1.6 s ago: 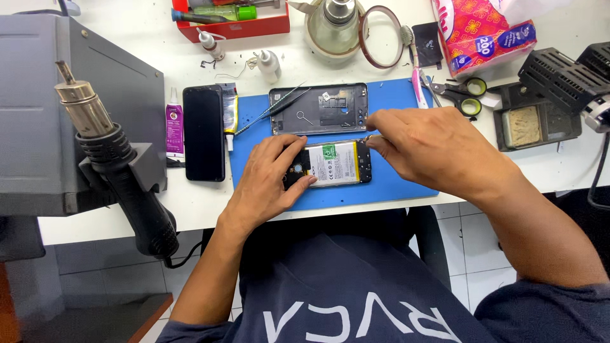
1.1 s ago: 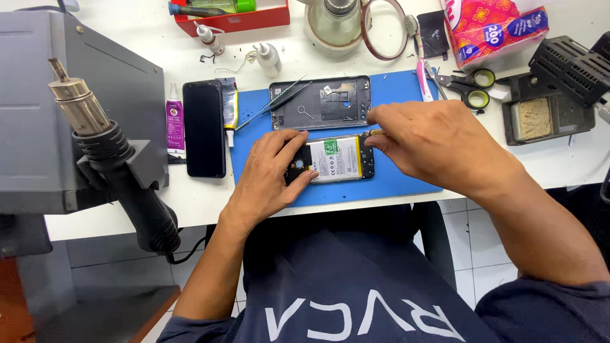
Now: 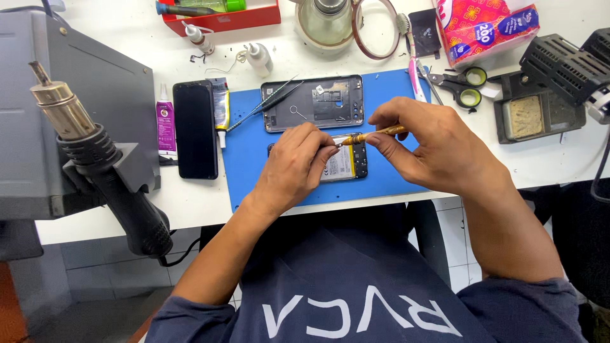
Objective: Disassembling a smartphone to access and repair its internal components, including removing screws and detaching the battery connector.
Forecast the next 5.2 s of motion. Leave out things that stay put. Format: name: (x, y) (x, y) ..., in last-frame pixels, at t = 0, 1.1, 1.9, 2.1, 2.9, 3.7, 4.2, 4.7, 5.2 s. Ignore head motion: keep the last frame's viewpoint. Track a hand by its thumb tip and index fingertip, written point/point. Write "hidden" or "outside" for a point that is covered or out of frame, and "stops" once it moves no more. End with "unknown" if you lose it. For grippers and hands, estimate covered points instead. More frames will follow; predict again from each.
gold precision screwdriver: (376, 134) (389, 125) (365, 130) (365, 132) (369, 132) (375, 124) (380, 123) stops
left hand: (333, 147)/(327, 150) (316, 148)/(312, 141) (301, 140)/(302, 147) (298, 138)/(292, 154) (310, 147)/(309, 128) (308, 144)/(308, 132) (303, 144)/(306, 133) (294, 138)/(302, 129) (292, 138)/(301, 128)
right hand: (370, 140)/(374, 126) (389, 124)/(390, 116) (364, 126)/(391, 118) (373, 134)/(361, 128) (374, 137)/(376, 126) (365, 124)/(375, 100) (377, 122)/(381, 101) (377, 131)/(387, 102) (382, 125)/(394, 97)

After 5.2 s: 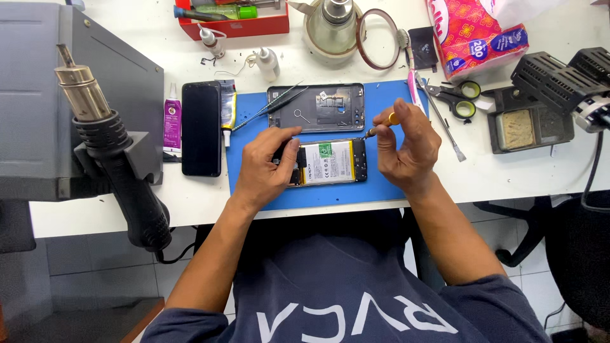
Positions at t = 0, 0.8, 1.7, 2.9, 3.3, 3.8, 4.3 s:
gold precision screwdriver: (383, 125) (381, 124) (383, 123) (382, 124) (388, 122) (397, 117) (393, 120)
left hand: (296, 138)/(304, 129) (289, 138)/(297, 125) (296, 139)/(302, 127) (297, 140)/(304, 129) (298, 140)/(306, 129) (343, 137)/(349, 127) (343, 135)/(347, 127)
right hand: (382, 127)/(394, 100) (370, 124)/(390, 98) (376, 123)/(389, 98) (376, 127)/(390, 103) (380, 127)/(399, 96) (389, 115)/(418, 85) (383, 119)/(405, 93)

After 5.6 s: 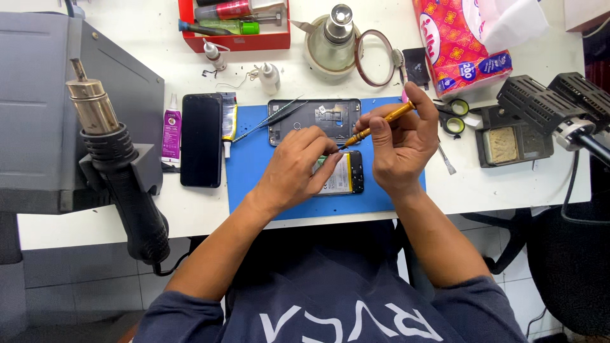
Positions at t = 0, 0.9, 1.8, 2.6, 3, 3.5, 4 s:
gold precision screwdriver: (377, 125) (388, 134) (378, 148) (365, 165) (371, 156) (371, 160) (365, 159)
left hand: (339, 154)/(336, 154) (307, 169)/(302, 155) (301, 162)/(301, 163) (301, 159)/(302, 162) (299, 157)/(301, 159) (294, 156)/(293, 166) (292, 158)/(298, 154)
right hand: (377, 118)/(408, 84) (378, 129)/(402, 100) (371, 147)/(387, 123) (357, 169)/(357, 160) (369, 159)/(365, 142) (366, 164)/(367, 146) (364, 163)/(358, 151)

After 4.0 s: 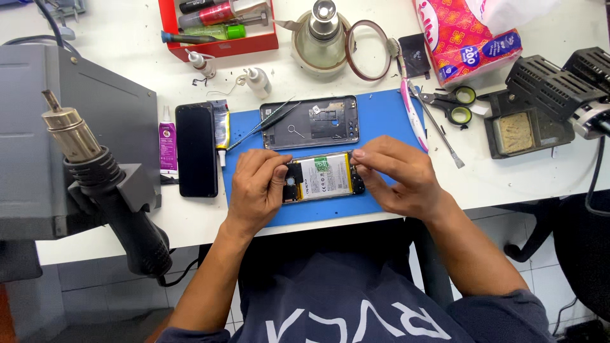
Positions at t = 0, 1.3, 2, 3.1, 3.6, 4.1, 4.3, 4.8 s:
gold precision screwdriver: (356, 162) (354, 164) (366, 164) (369, 158) (374, 152) (377, 151) (376, 149) (388, 147)
left hand: (283, 164)/(292, 159) (286, 162)/(291, 144) (282, 160)/(290, 144) (282, 164)/(286, 144) (286, 163)/(288, 143) (333, 175)/(331, 174) (346, 175)/(343, 173) (317, 166)/(315, 162)
right hand: (357, 166)/(347, 155) (350, 168)/(347, 153) (358, 165)/(360, 144) (355, 165)/(373, 133) (361, 161)/(385, 125) (366, 157)/(408, 114) (360, 160)/(400, 116) (376, 151)/(405, 118)

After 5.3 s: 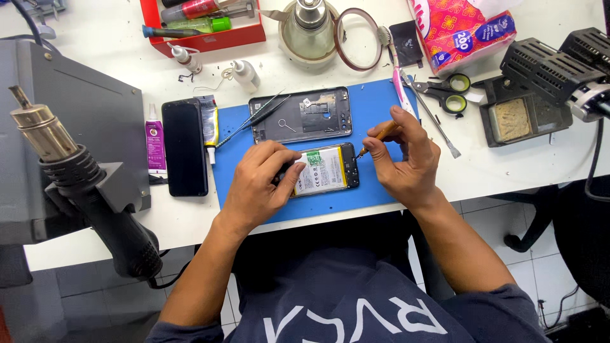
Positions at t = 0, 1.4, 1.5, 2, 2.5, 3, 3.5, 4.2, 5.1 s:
gold precision screwdriver: (379, 137) (364, 159) (367, 157) (362, 160) (362, 155) (364, 149) (360, 150) (372, 151) (382, 155)
left hand: (301, 162)/(302, 156) (294, 197)/(285, 144) (290, 197)/(280, 144) (290, 200)/(281, 154) (290, 199)/(282, 154) (291, 198)/(282, 153) (291, 198)/(282, 153) (326, 180)/(323, 160) (305, 171)/(297, 156)
right hand: (369, 141)/(392, 108) (365, 158)/(360, 144) (370, 153)/(360, 141) (369, 158)/(360, 147) (363, 156)/(353, 139) (359, 155)/(356, 128) (355, 154)/(352, 129) (361, 158)/(379, 116) (372, 158)/(384, 126)

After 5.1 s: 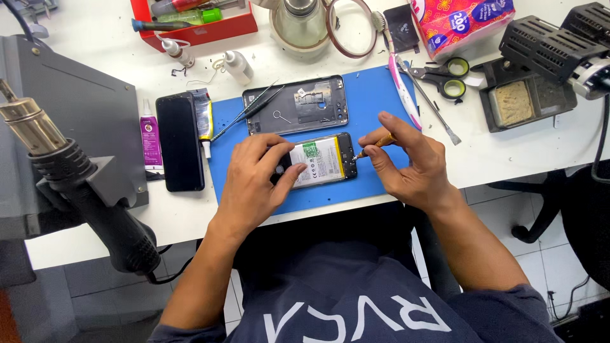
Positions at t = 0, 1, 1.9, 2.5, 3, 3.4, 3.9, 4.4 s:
gold precision screwdriver: (378, 144) (362, 154) (357, 156) (358, 156) (359, 153) (359, 153) (360, 155) (371, 142)
left hand: (301, 163)/(292, 148) (275, 155)/(272, 147) (290, 175)/(280, 151) stops
right hand: (369, 147)/(379, 113) (357, 154)/(349, 136) (355, 154)/(345, 136) (365, 152)/(352, 141) (359, 155)/(352, 134) (359, 154)/(351, 136) (355, 155)/(347, 134) (367, 141)/(369, 118)

